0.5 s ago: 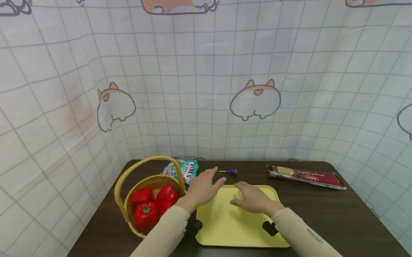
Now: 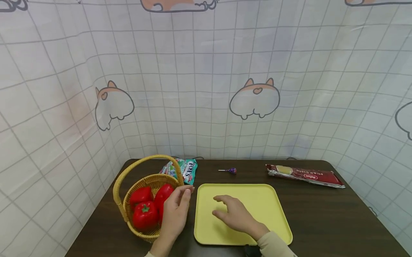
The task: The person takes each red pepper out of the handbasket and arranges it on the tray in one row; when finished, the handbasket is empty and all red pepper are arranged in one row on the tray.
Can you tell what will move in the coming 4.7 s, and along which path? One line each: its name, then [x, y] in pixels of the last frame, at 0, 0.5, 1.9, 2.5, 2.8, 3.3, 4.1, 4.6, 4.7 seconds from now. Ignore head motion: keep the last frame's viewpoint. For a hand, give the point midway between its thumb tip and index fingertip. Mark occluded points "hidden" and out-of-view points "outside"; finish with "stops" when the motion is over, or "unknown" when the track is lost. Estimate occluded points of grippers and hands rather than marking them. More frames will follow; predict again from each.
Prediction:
red bell pepper: hidden [171, 213] [167, 216] [168, 215] [169, 211] [170, 206] [192, 189] [210, 188] [210, 189]
left hand: [192, 185] [131, 196] stops
right hand: [212, 201] [188, 204] [172, 208] [171, 209] [171, 205] [174, 200] [194, 187] [210, 188] [211, 189]

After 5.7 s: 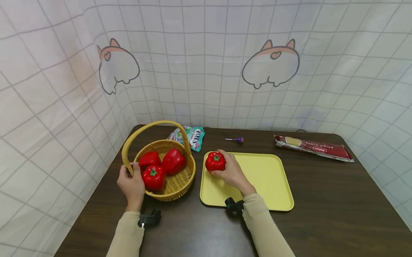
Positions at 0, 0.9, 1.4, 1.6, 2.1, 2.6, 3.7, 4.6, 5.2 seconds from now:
red bell pepper: [154, 177] [154, 177] [154, 177] [154, 177] [154, 177] [154, 177] [155, 178] [163, 173] [201, 155]
right hand: [214, 160] [211, 161] [211, 161] [211, 162] [211, 162] [210, 153] [157, 173] [166, 169] [204, 154]

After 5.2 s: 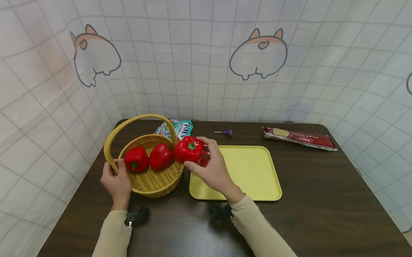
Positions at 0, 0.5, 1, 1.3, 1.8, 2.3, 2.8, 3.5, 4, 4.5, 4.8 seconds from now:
red bell pepper: [189, 150] [225, 138] [224, 149] [222, 153] [220, 154] [220, 154] [219, 156] stops
right hand: [192, 149] [225, 137] [226, 147] [223, 150] [222, 151] [222, 151] [221, 152] [222, 154] [222, 153] [217, 142] [184, 159]

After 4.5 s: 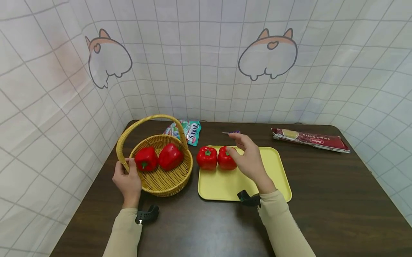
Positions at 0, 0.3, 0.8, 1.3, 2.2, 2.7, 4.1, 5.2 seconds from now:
red bell pepper: [171, 157] [171, 157] [170, 157] [169, 156] [165, 165] [164, 166] [212, 156] [255, 150]
right hand: [226, 142] [193, 159] [173, 156] [170, 153] [164, 157] [163, 157] [213, 153] [255, 148]

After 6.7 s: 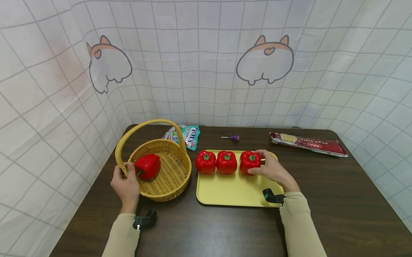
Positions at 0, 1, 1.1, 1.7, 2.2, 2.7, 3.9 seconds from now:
right hand: [250, 159] [247, 159] [248, 158] [227, 150] [184, 176] [162, 174] [152, 161]

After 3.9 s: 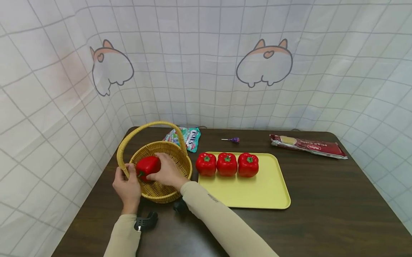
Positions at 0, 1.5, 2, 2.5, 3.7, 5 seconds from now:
red bell pepper: [148, 168] [153, 174] [154, 172] [158, 171] [191, 168] [272, 158]
right hand: [153, 163] [155, 170] [154, 169] [161, 166] [196, 162] [273, 152]

